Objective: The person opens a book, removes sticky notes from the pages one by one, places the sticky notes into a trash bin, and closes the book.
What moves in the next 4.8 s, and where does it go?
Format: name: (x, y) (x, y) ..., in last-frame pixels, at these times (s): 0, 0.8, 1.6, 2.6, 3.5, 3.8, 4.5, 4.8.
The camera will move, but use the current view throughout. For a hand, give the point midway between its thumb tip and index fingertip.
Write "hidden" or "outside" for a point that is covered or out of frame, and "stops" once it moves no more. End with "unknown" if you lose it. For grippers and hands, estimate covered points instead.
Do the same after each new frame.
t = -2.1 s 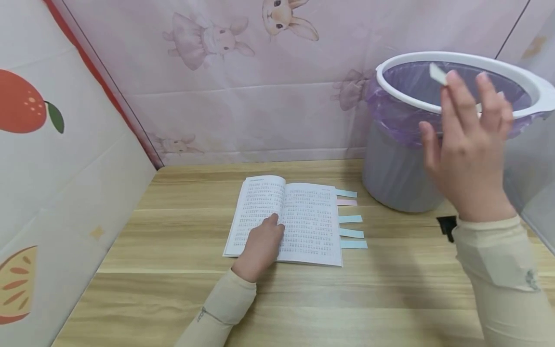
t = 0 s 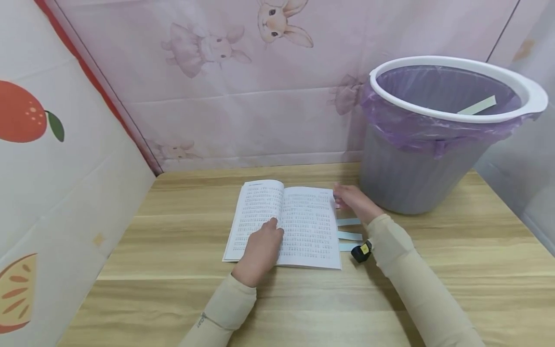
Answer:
left hand: (274, 239) (274, 238) (290, 229) (268, 219) (242, 227) (269, 231) (285, 246) (285, 246)
right hand: (329, 191) (335, 193) (309, 208) (298, 263) (275, 247) (275, 254) (309, 253) (309, 250)

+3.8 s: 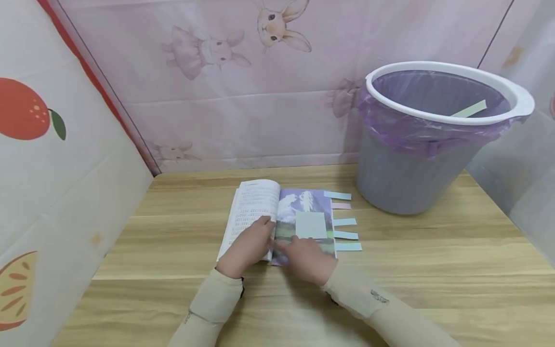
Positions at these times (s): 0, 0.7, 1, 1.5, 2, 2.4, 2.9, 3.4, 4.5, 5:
pale green square sticky note: (310, 225) (313, 223) (314, 223) (315, 221) (313, 217) (308, 213) (318, 207) (328, 202) (466, 80) (449, 93)
left hand: (267, 231) (283, 245) stops
right hand: (273, 253) (306, 252) (307, 249) (308, 243) (307, 232) (311, 225) (320, 216) (331, 207) (449, 112) (428, 111)

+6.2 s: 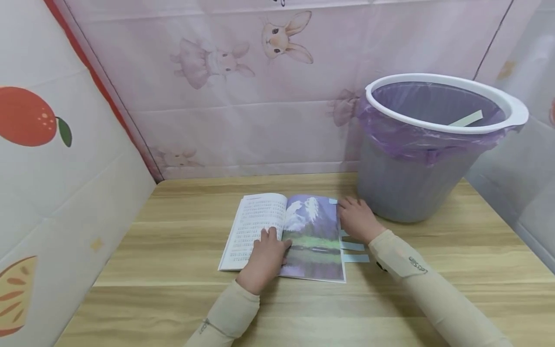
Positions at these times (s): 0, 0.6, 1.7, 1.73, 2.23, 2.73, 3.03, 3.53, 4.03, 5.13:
blue sticky strip: (335, 201) (336, 200) (427, 104) (431, 102) (441, 108) hidden hidden hidden hidden hidden
left hand: (284, 252) (284, 252) (284, 252) (284, 252) (285, 252) (284, 252) (284, 252) (284, 253) (293, 257) (273, 250)
right hand: (336, 215) (334, 210) (427, 107) (433, 104) (448, 106) (378, 173) (341, 234) (336, 235) (304, 263) (303, 272)

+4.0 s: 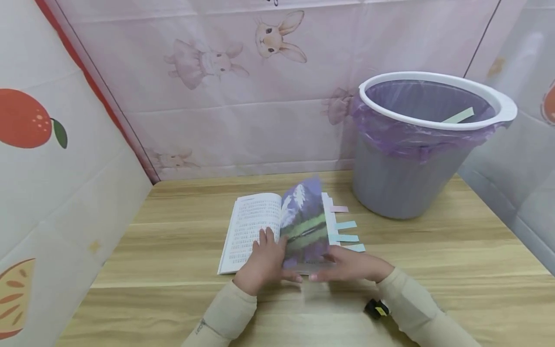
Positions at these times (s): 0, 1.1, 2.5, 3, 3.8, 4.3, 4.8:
yellow square sticky note: hidden (312, 217) (304, 215) (306, 210) (316, 201) (321, 195) (325, 191)
left hand: (290, 256) (270, 248) (291, 252) stops
right hand: (301, 261) (300, 270) (304, 226) (314, 213) (326, 202) (333, 198) (339, 192)

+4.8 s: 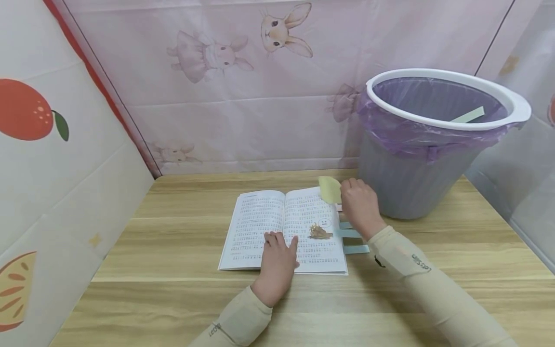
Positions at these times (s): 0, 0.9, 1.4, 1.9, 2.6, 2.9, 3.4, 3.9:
yellow square sticky note: (330, 190) (444, 87) (435, 108) hidden hidden hidden hidden hidden
right hand: (343, 191) (450, 101) (452, 106) (430, 119) (343, 238) (341, 238) (341, 231) (345, 209)

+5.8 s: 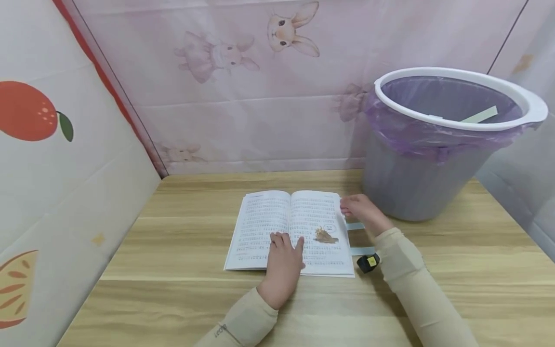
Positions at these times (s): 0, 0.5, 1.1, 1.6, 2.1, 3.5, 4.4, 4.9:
lime green square sticky note: hidden hidden hidden hidden (337, 245) (325, 230) (321, 223) (319, 223)
left hand: (300, 251) (300, 251) (339, 298) (336, 291) (321, 270) (297, 258) stops
right hand: (337, 202) (335, 207) (328, 220) (328, 219) (328, 211) (315, 250) (309, 242) (305, 239)

